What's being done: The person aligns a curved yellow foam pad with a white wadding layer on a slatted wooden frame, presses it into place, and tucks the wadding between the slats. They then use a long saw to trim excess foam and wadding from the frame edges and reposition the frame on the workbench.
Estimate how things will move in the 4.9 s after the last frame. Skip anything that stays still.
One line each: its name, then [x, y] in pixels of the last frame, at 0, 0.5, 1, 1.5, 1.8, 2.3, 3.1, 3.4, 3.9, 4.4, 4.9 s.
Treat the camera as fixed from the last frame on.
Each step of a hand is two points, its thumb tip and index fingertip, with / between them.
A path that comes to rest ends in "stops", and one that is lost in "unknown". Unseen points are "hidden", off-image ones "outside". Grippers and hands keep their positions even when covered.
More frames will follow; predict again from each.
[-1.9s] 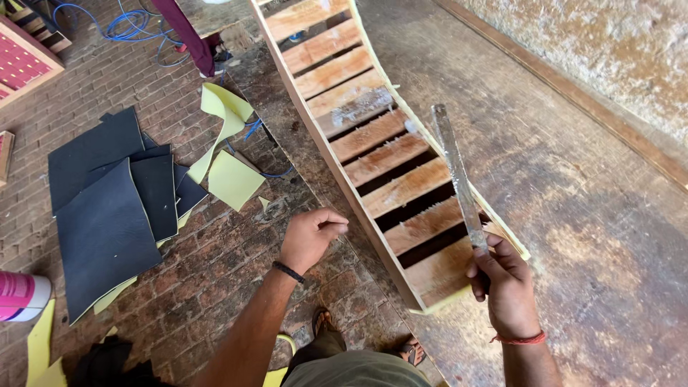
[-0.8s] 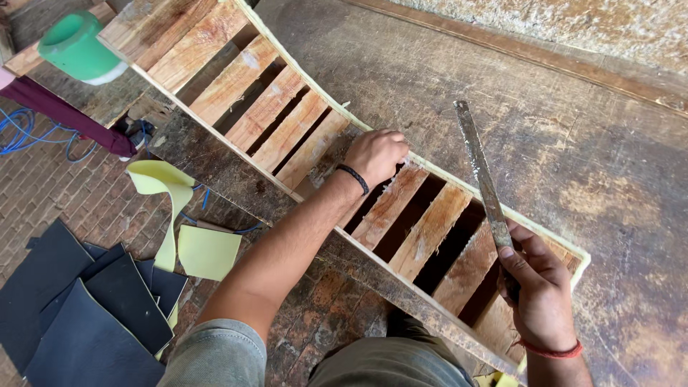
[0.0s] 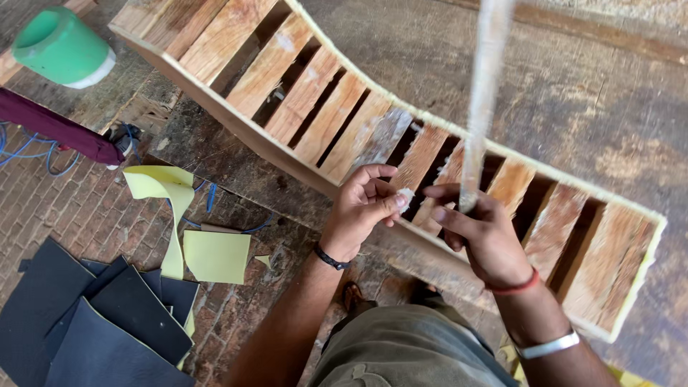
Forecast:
long metal saw blade: [480, 108] [428, 175] [413, 173] [435, 153] [415, 144] [377, 129] [328, 46] [316, 18] [310, 39] [329, 28] [296, 13]
small white wadding scrap: [404, 198] [377, 249] [358, 231] [344, 217] [337, 211] stops
left hand: [401, 198]/[396, 174] [360, 262]/[367, 240] [354, 236]/[355, 234] [322, 220]/[328, 199] [319, 204]/[324, 195] [315, 189]/[312, 187] [291, 188]/[290, 183] [285, 200]/[283, 196] [282, 176]/[289, 169] [285, 170]/[274, 174] [261, 165]/[265, 158]
right hand: [441, 210]/[430, 196] [385, 246]/[383, 248] [375, 255]/[370, 247] [419, 215]/[415, 196] [405, 197]/[396, 187] [375, 184]/[364, 178] [334, 103]/[334, 92] [315, 82]/[323, 51] [311, 100]/[315, 77] [327, 72]/[334, 51] [301, 63]/[306, 37]

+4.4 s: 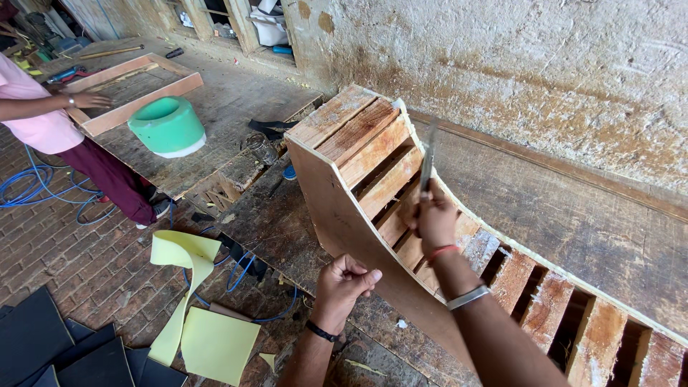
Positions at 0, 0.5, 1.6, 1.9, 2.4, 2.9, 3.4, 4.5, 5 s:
long metal saw blade: [428, 167] [410, 154] [384, 97] [406, 105] [397, 54] [391, 34] [400, 56] [432, 132] [429, 267]
small white wadding scrap: [397, 103] [397, 103] [397, 103] [397, 103] [397, 103] [395, 100] [397, 104] [422, 113] [416, 251]
left hand: [376, 275]/[363, 277] [352, 266]/[353, 259] [359, 269]/[364, 263] [368, 272]/[372, 266] [375, 268]/[379, 262] [359, 275]/[363, 270] [363, 274]/[366, 269] [351, 291]/[354, 282] [414, 358]/[419, 344]
right hand: [422, 198]/[426, 182] [408, 189]/[411, 171] [422, 125]/[426, 121] [444, 129]/[440, 124] [410, 101]/[409, 104] [407, 98]/[402, 97] [396, 122]/[396, 121] [413, 192]/[412, 190] [423, 351]/[421, 350]

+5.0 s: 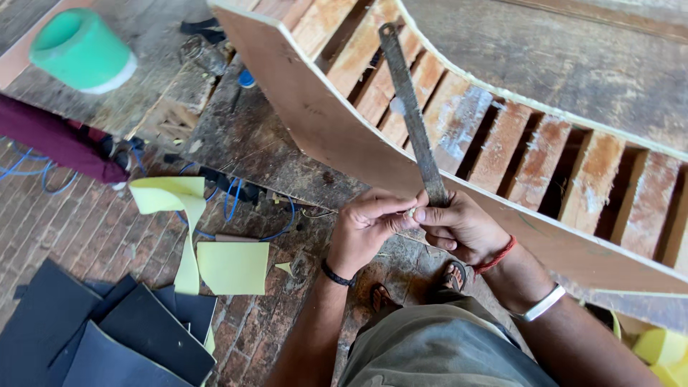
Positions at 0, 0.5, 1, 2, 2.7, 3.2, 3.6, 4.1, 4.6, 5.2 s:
curved slatted wooden frame: [446, 140] [446, 140] [446, 140] [446, 140] [446, 140] [446, 140] [446, 140] [446, 140] [446, 140] [427, 118]
long metal saw blade: [415, 127] [546, 183] [674, 215] [658, 268] outside outside outside outside outside outside
small white wadding scrap: [397, 105] [549, 159] [679, 187] [650, 262] [685, 297] [672, 348] hidden hidden hidden hidden
left hand: [412, 219]/[415, 204] [498, 258]/[501, 261] [522, 268]/[512, 281] [624, 280]/[620, 274] [660, 297]/[656, 296] [655, 337]/[648, 329] [620, 327]/[624, 317] [615, 316]/[604, 311] [523, 271]/[520, 264] [450, 185]/[436, 182]
right hand: [420, 212]/[418, 212] [506, 263]/[501, 258] [668, 281]/[615, 291] outside/[658, 357] outside/[678, 337] outside outside outside [645, 271]/[640, 277] [615, 256]/[644, 245]

